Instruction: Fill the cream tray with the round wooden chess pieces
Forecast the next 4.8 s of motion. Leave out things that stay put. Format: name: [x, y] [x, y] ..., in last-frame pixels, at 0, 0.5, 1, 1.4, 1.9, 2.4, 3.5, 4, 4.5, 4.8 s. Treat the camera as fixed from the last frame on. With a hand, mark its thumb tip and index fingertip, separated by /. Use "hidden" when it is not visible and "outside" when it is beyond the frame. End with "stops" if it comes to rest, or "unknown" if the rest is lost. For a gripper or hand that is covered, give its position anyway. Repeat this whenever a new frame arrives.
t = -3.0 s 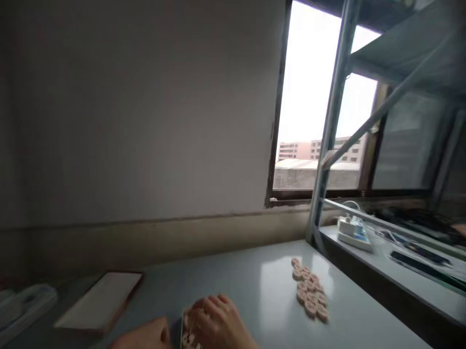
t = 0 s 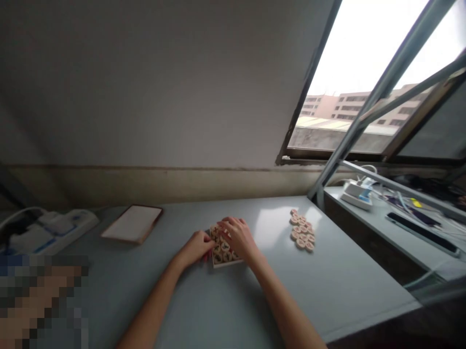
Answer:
round wooden chess piece: hidden hidden hidden hidden hidden hidden [269, 222] [259, 225] [254, 216] [243, 221]
left hand: [212, 242]/[210, 253] [211, 243]/[210, 254] [210, 243]/[210, 254] [211, 242]/[209, 251] [211, 241]/[209, 252] [214, 238]/[208, 251] [214, 235]/[208, 249] [214, 234]/[209, 249] [218, 237]/[210, 247] [221, 242]/[209, 253]
right hand: [221, 230]/[218, 223] [221, 230]/[219, 223] [223, 230]/[219, 223] [224, 230]/[218, 222] [238, 220]/[234, 212] [292, 218]/[296, 213] [277, 222]/[269, 220] [264, 227]/[259, 223] [257, 219]/[255, 216] [245, 222]/[244, 217]

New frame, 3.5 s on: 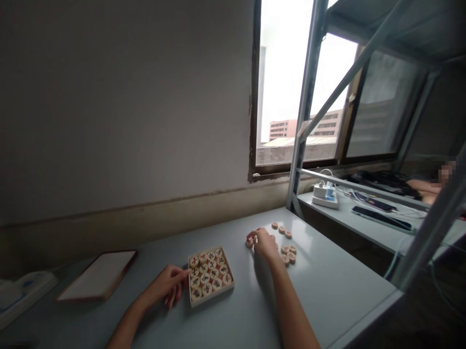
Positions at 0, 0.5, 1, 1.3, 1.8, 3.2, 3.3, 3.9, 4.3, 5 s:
round wooden chess piece: [250, 242] [242, 248] [232, 239] [221, 247] [208, 255] [201, 262] stops
round wooden chess piece: hidden hidden hidden hidden [242, 241] [242, 241] [240, 241] [226, 243] [217, 253] [214, 255]
left hand: [190, 270]/[186, 291] [190, 268]/[187, 290] [194, 270]/[188, 287] [198, 275]/[186, 294] [196, 279]/[186, 294] stops
right hand: [256, 240]/[249, 240] [246, 249]/[240, 246] [234, 241]/[232, 239] [222, 247]/[220, 242] [209, 259]/[207, 251] [217, 256]/[217, 258] [220, 249]/[220, 252] [224, 245]/[225, 240] [217, 259]/[216, 250] [216, 259]/[211, 246]

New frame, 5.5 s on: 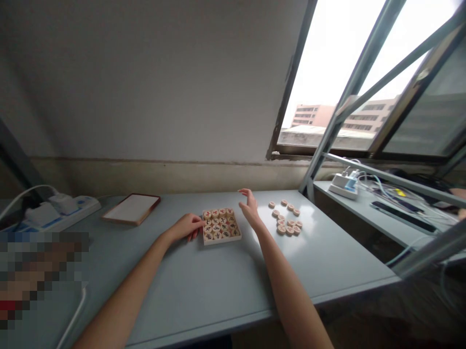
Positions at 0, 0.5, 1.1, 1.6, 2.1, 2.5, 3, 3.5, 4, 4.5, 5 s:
round wooden chess piece: [272, 205] [261, 205] [248, 205] [202, 219] [205, 220] [205, 221] [207, 221] [206, 220] [206, 220] [206, 220] hidden
round wooden chess piece: hidden hidden [270, 213] [270, 213] [270, 213] [270, 213] [270, 213] [270, 213] [255, 211] [237, 209] [217, 218]
right hand: [244, 203]/[241, 192] [264, 208]/[261, 208] [250, 205]/[247, 204] [204, 219]/[198, 218] [206, 219]/[204, 217] [203, 227]/[202, 221] [212, 223]/[209, 216] [211, 220]/[212, 208] [259, 200]/[257, 189] [233, 211]/[235, 210] [219, 222]/[213, 207]

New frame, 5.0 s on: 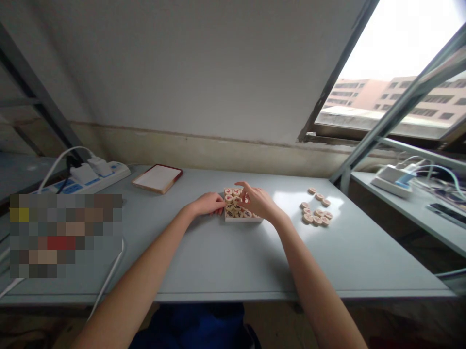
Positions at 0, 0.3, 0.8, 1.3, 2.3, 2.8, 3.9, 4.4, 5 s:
round wooden chess piece: hidden hidden hidden [300, 190] [263, 191] [245, 199] [247, 198] hidden hidden
round wooden chess piece: hidden hidden hidden hidden [302, 197] [302, 197] [281, 196] [262, 196] [255, 197]
right hand: [241, 202]/[237, 187] [252, 199]/[250, 192] [298, 194]/[309, 191] [301, 196]/[305, 191] [263, 190]/[264, 189] [248, 202]/[245, 196] [280, 196]/[280, 194] [260, 198]/[259, 194] [255, 201]/[254, 194]

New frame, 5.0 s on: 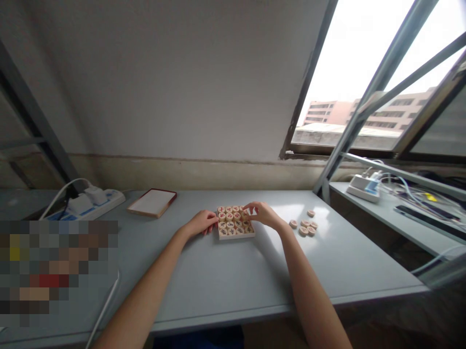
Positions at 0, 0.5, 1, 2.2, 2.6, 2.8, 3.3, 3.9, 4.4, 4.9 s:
round wooden chess piece: hidden [267, 222] [228, 217] hidden hidden hidden hidden hidden hidden hidden
round wooden chess piece: hidden hidden [277, 229] [267, 223] [228, 223] [228, 223] [231, 225] hidden hidden hidden
round wooden chess piece: hidden hidden [288, 225] [288, 225] [288, 225] [288, 225] [288, 225] [274, 224] [263, 224] [245, 226]
left hand: [221, 219]/[216, 227] [220, 218]/[215, 227] [219, 219]/[214, 230] [223, 222]/[210, 231] [223, 221]/[209, 230] [224, 222]/[209, 230] [225, 223]/[209, 232] [224, 223]/[210, 234] [224, 223]/[213, 235] [224, 228]/[213, 238]
right hand: [246, 216]/[244, 210] [267, 221]/[270, 216] [230, 218]/[228, 213] [268, 223]/[265, 219] [231, 226]/[228, 217] [232, 227]/[228, 219] [237, 222]/[237, 221] [267, 215]/[265, 214] [264, 218]/[266, 220] [243, 224]/[244, 219]

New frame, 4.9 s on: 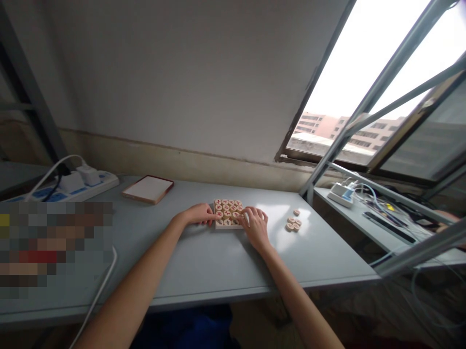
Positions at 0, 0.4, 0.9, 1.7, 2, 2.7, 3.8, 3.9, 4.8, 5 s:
round wooden chess piece: hidden hidden [290, 225] [287, 225] [287, 225] [246, 214] [242, 213] [242, 213] hidden hidden
round wooden chess piece: hidden hidden hidden hidden hidden [272, 220] [269, 221] [269, 221] [228, 219] [226, 219]
right hand: [239, 216]/[240, 212] [244, 216]/[240, 213] [237, 217]/[234, 207] [278, 217]/[275, 208] [291, 228]/[288, 220] [244, 216]/[249, 202] [260, 216]/[261, 211] [265, 219]/[269, 215] [229, 223]/[226, 216] [227, 225]/[223, 219]

